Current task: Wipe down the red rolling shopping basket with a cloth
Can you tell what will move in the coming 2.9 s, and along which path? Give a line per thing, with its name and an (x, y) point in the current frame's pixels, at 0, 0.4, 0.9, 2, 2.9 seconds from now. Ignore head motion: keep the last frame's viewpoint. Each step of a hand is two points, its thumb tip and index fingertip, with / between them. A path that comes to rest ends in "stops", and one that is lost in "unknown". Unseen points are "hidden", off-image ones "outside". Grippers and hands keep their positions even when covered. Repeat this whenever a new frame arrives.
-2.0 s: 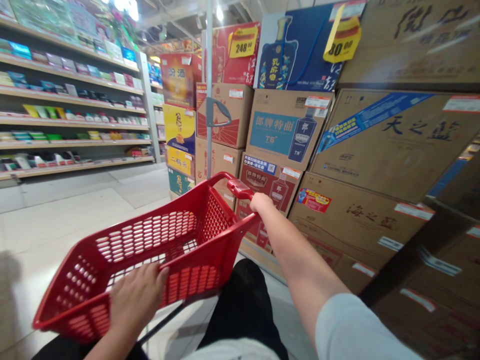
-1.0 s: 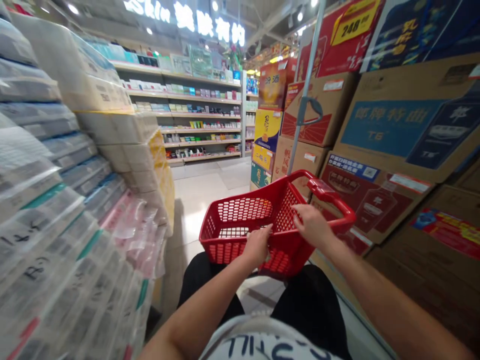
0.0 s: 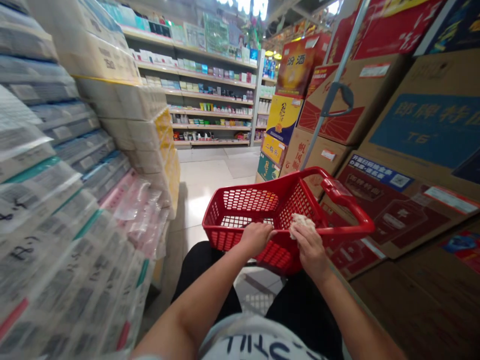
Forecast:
red rolling shopping basket: (266, 222) (266, 217) (264, 215) (266, 215) (275, 210)
off-white cloth: (301, 224) (294, 226) hidden (295, 230) (280, 226)
left hand: (276, 231)/(269, 234) (275, 220)/(267, 223) (275, 219)/(268, 223) (267, 219)/(268, 215) (256, 228)/(259, 224)
right hand: (301, 242)/(290, 230) (290, 238)/(285, 227) unknown

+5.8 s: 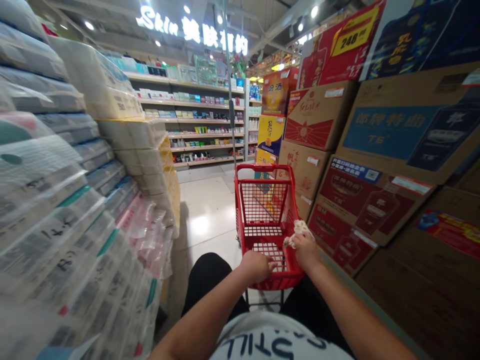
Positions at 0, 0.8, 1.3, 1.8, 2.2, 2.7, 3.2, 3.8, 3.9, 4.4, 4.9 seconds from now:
red rolling shopping basket: (268, 232) (270, 233) (270, 229) (273, 231) (273, 229) (273, 228) (270, 224) (272, 206) stops
off-white cloth: (298, 232) (295, 238) (289, 248) (285, 254) (274, 263) (287, 261) (274, 220) (285, 175) (285, 173) (274, 177) (280, 174)
left hand: (279, 262)/(272, 264) (276, 262)/(266, 268) (275, 261)/(267, 267) (281, 264)/(270, 269) (269, 262)/(261, 268) (273, 257)/(264, 267) (264, 199)/(262, 193) (264, 180)/(262, 174) stops
right hand: (295, 240)/(290, 244) (288, 247)/(286, 253) (290, 253)/(284, 260) (294, 263)/(288, 263) (284, 268)/(278, 273) (290, 260)/(286, 262) (278, 225)/(273, 224) (289, 179)/(285, 176) (288, 176)/(284, 174) (277, 178)/(275, 175) (279, 177)/(278, 175)

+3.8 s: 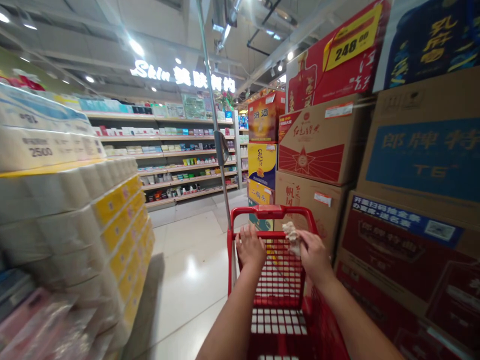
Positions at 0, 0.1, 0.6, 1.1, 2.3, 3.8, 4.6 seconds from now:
red rolling shopping basket: (277, 305) (275, 304) (270, 304) (272, 299) (272, 296) (275, 295) (277, 292)
off-white cloth: (292, 236) (291, 228) (275, 232) (283, 228) (269, 228) (272, 227) (264, 225)
left hand: (259, 242)/(256, 229) (257, 245)/(255, 231) (256, 245)/(254, 232) (257, 244)/(255, 230) (261, 242)/(256, 230) (262, 241)/(257, 229) (275, 241)/(276, 228)
right hand: (301, 245)/(292, 236) (296, 235)/(289, 228) (280, 235)/(276, 229) (282, 233)/(279, 228) (277, 234)/(273, 225) (276, 234)/(272, 224) (278, 229)/(278, 215)

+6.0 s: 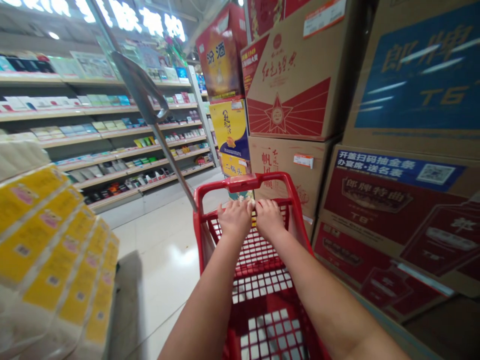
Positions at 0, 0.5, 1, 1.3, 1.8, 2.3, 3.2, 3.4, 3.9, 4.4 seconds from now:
off-white cloth: (245, 203) (224, 210) (228, 205) (235, 205) (232, 206) (231, 206) (244, 204) (234, 205) (247, 205) (237, 204)
left hand: (250, 207)/(248, 202) (239, 213)/(242, 206) (236, 209)/(236, 202) (240, 211)/(241, 203) (242, 211)/(242, 204) (237, 212)/(238, 204) (241, 212)/(242, 203) (235, 211)/(234, 204) (246, 213)/(247, 205) (238, 211)/(237, 204)

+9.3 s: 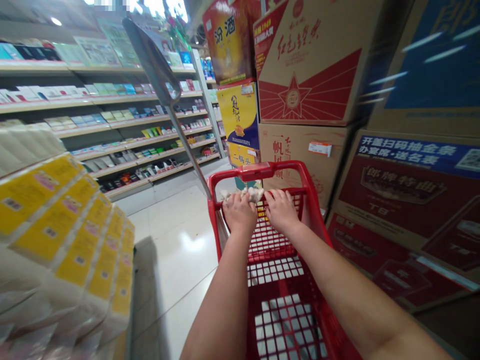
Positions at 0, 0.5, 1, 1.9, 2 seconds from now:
off-white cloth: (247, 195) (256, 191) (240, 193) (254, 193) (245, 193)

